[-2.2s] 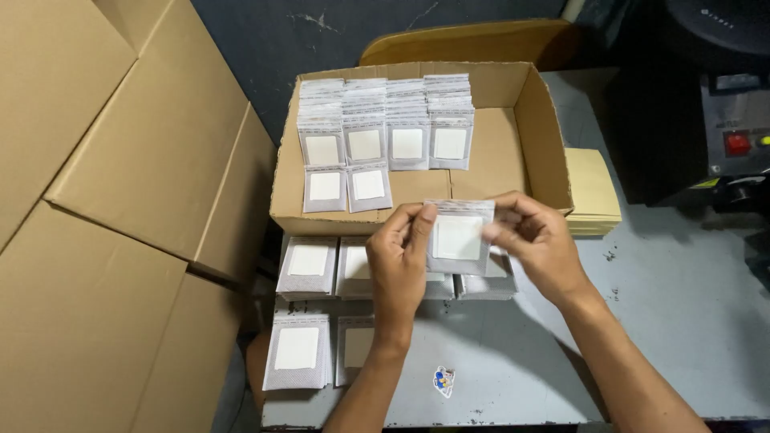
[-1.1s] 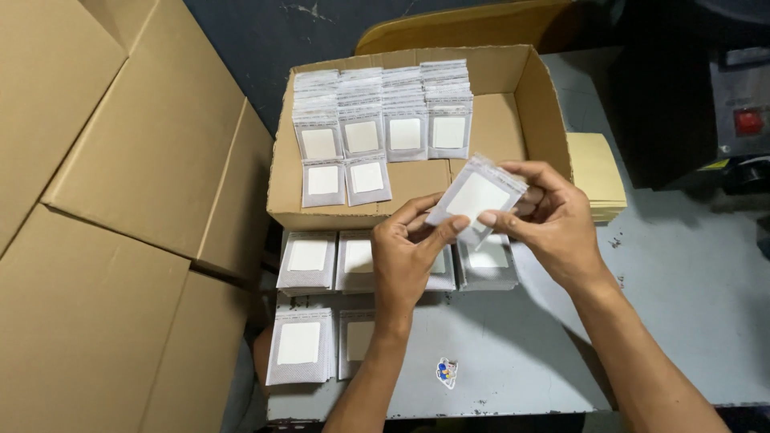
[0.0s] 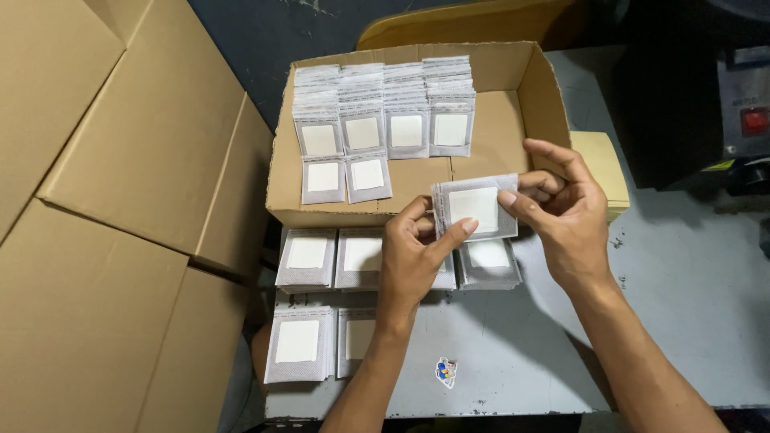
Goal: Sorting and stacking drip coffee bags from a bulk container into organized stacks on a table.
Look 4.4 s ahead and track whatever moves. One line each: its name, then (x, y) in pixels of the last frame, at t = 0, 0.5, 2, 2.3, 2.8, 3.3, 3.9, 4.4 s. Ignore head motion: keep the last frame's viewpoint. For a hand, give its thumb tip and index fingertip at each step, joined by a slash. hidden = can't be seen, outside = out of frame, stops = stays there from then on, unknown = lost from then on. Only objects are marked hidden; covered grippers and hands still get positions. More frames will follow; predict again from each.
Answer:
white drip coffee bag: (475, 209) (478, 217) (450, 257) (453, 250) (377, 346) (347, 354) stops
left hand: (480, 221)/(459, 209) (477, 228)/(458, 209) (439, 296)/(404, 254) (360, 356)/(336, 335) outside (325, 430)/(321, 428) (333, 413)/(326, 413) (337, 408)/(330, 402)
right hand: (505, 196)/(531, 145) (507, 194)/(533, 146) (466, 260)/(477, 210) (472, 262)/(492, 242) (395, 357)/(384, 340) (359, 368)/(353, 351) stops

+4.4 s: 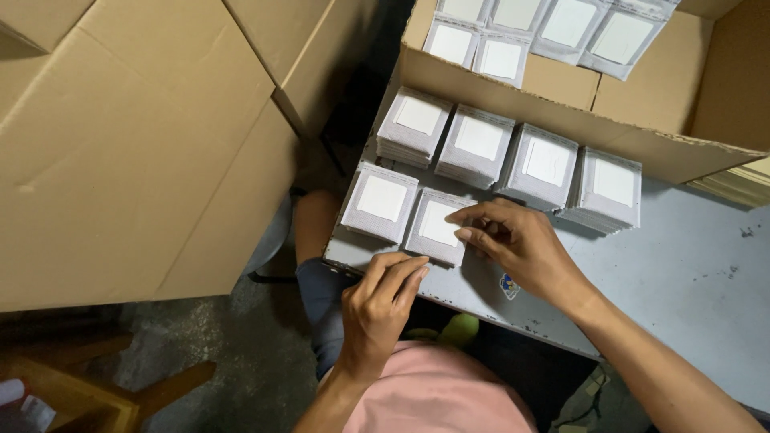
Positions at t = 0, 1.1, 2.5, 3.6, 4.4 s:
white drip coffee bag: (499, 60) (499, 60) (499, 60) (499, 60) (541, 22)
left hand: (425, 267)/(422, 258) (440, 273)/(435, 250) (489, 279)/(486, 257) (481, 17)/(477, 34) outside
right hand: (458, 236)/(450, 218) (529, 213)/(548, 160) (589, 164)/(601, 142) (537, 45)/(541, 34) (577, 9)/outside

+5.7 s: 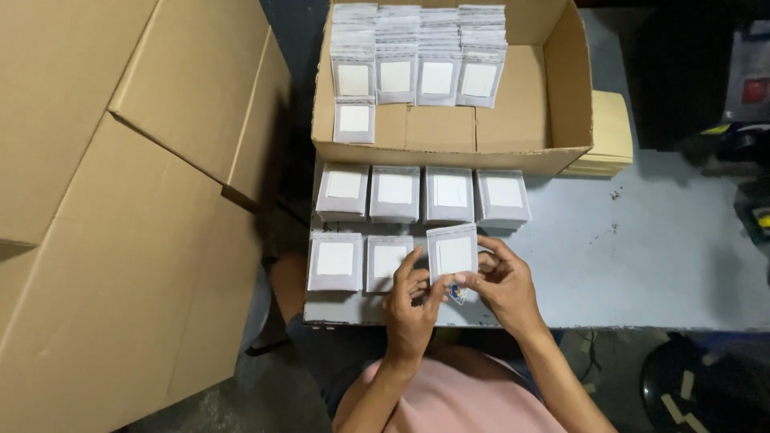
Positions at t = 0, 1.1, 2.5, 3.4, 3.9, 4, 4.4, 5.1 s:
white drip coffee bag: (454, 254) (464, 255) (456, 268) (451, 266) (463, 266) (454, 272) (461, 275) (447, 274)
left hand: (447, 279)/(419, 251) (435, 273)/(416, 248) (459, 297)/(434, 293) (441, 281)/(429, 269) (440, 283)/(429, 260) (438, 278)/(426, 261) (451, 282)/(436, 270) (435, 282)/(415, 268)
right hand: (457, 276)/(467, 240) (470, 264)/(482, 260) (470, 273)/(486, 236) (460, 271)/(459, 267) (472, 270)/(474, 270) (463, 276)/(461, 270) (474, 262)/(470, 272) (452, 286)/(458, 271)

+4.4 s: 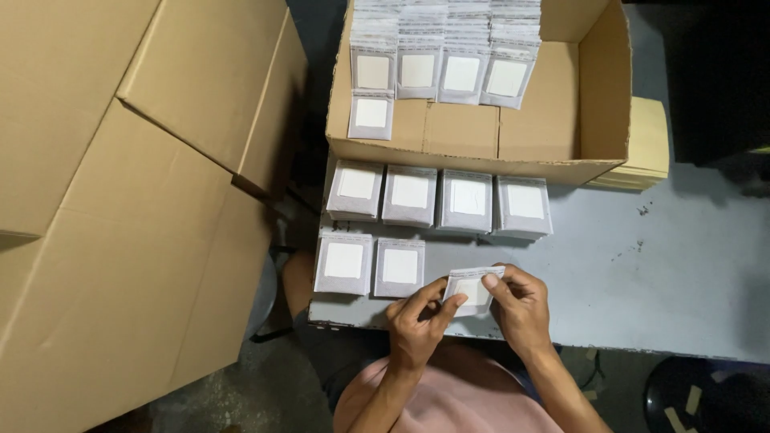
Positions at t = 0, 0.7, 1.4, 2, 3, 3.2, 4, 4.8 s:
white drip coffee bag: (473, 291) (459, 288) (465, 272) (484, 274) (400, 265) stops
left hand: (462, 298)/(447, 283) (445, 296)/(426, 279) (443, 295)/(420, 282) (463, 304)/(443, 289) (375, 318)/(375, 319) (376, 321)/(376, 319) (388, 307)/(383, 301) (362, 226)/(351, 192)
right hand: (488, 276)/(482, 286) (463, 299)/(470, 284) (483, 283)/(485, 265) (492, 279)/(501, 264) (409, 273)/(418, 250) (406, 274)/(417, 248) (432, 267)/(435, 255) (494, 196)/(492, 186)

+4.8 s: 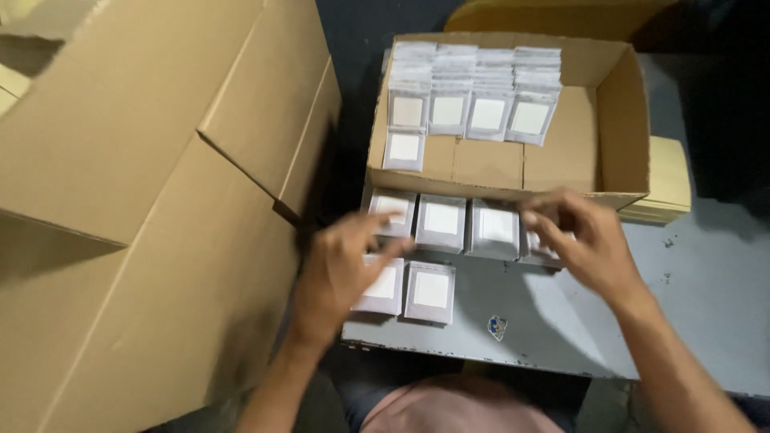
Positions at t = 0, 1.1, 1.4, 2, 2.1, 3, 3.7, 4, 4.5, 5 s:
white drip coffee bag: (404, 149) (415, 153) (419, 151) (446, 125) (458, 136) (530, 300) (527, 287) (519, 291) (519, 294) (524, 317)
left hand: (410, 246)/(400, 215) (410, 145)/(402, 126) (409, 143)/(400, 122) (424, 125)/(401, 81) (438, 121)/(409, 92) (527, 308)/(508, 281) (509, 309)/(478, 285) (499, 309)/(473, 290) (497, 308)/(473, 291) (517, 325)/(483, 296)
right hand: (528, 223)/(525, 214) (415, 137)/(423, 140) (417, 139)/(430, 139) (454, 111)/(463, 113) (464, 118)/(472, 120) (540, 295)/(537, 296) (527, 308)/(534, 290) (535, 300)/(532, 293) (526, 307)/(529, 297) (541, 312)/(545, 322)

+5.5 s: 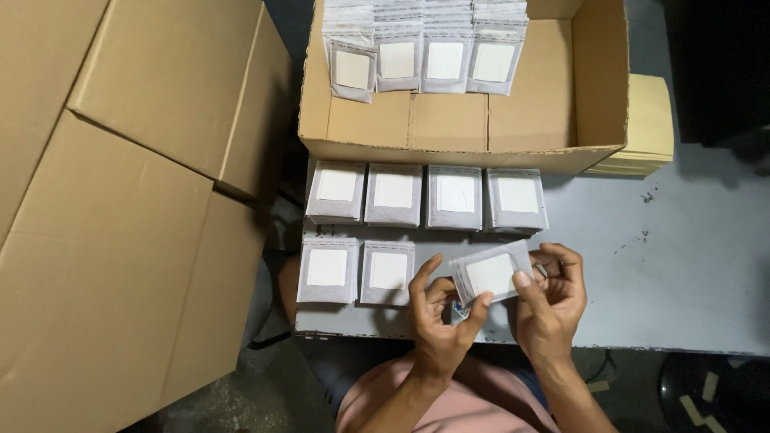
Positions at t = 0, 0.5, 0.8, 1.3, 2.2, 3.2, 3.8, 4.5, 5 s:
white drip coffee bag: (491, 273) (466, 272) (460, 274) (462, 276) (486, 277) (487, 269) (490, 273) (490, 274) (490, 282)
left hand: (487, 298)/(438, 258) (467, 292)/(408, 262) (454, 293)/(400, 269) (451, 292)/(408, 261) (464, 289)/(432, 261) (460, 288)/(435, 263) (461, 289)/(440, 263) (461, 290)/(441, 263) (458, 296)/(438, 263)
right hand: (520, 276)/(544, 251) (495, 279)/(490, 275) (497, 281)/(495, 285) (499, 283)/(496, 289) (497, 283)/(496, 273) (485, 289)/(490, 259) (495, 284)/(497, 263) (496, 285)/(497, 266) (498, 288)/(497, 271)

